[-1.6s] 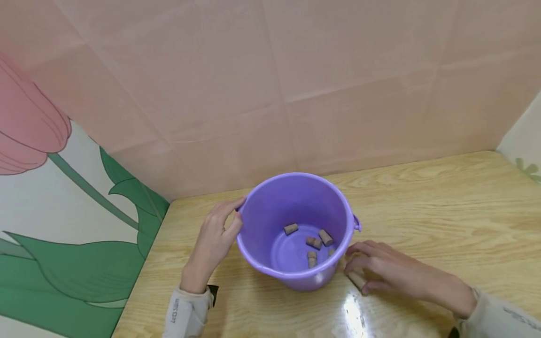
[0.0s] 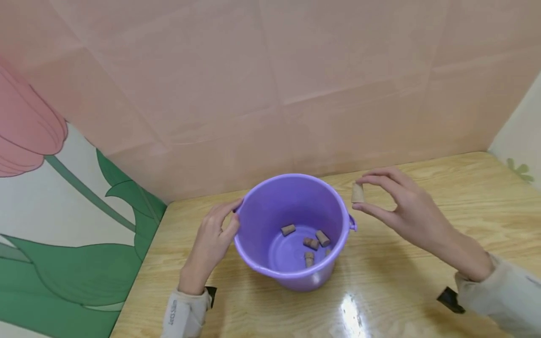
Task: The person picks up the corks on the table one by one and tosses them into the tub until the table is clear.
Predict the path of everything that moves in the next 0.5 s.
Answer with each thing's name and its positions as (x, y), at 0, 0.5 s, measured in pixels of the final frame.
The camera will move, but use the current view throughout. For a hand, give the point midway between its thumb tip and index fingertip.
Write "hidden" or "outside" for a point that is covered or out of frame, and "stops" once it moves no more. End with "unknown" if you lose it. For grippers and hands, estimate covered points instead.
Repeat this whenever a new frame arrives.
light tan cork: (358, 193) (328, 203)
right hand: (367, 196) (337, 206)

